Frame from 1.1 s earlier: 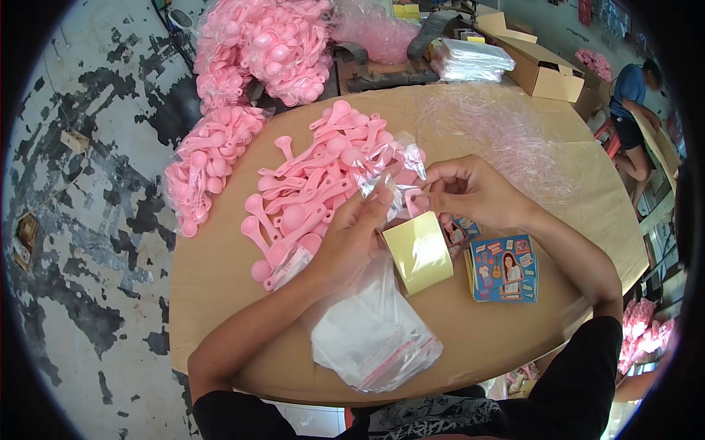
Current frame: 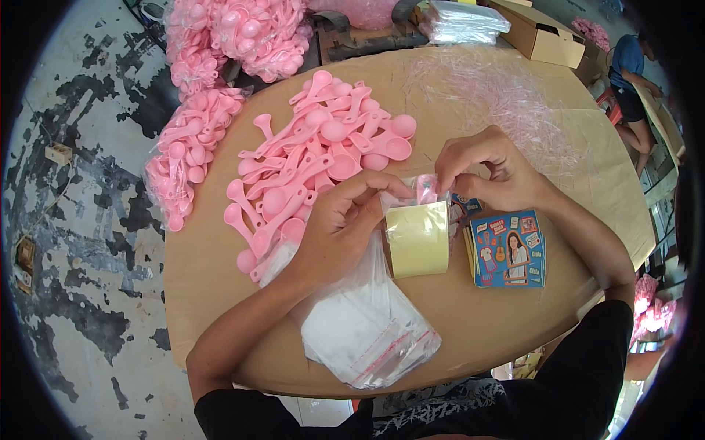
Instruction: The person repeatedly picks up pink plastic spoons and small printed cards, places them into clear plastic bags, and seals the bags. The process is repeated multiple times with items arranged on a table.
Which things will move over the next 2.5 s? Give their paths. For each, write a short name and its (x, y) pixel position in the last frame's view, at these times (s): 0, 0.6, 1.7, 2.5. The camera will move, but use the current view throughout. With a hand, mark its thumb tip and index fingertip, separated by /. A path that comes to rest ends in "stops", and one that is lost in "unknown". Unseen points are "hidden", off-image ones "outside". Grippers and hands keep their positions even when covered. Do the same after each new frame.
empty clear plastic bag: hidden hidden (380, 332) (434, 216)
left hand: (389, 196)/(404, 192) (413, 227)/(383, 216) (385, 161)/(420, 164) (329, 147)/(399, 151)
right hand: (454, 181)/(441, 188) (462, 158)/(444, 152) (412, 310)/(433, 289) (470, 176)/(456, 178)

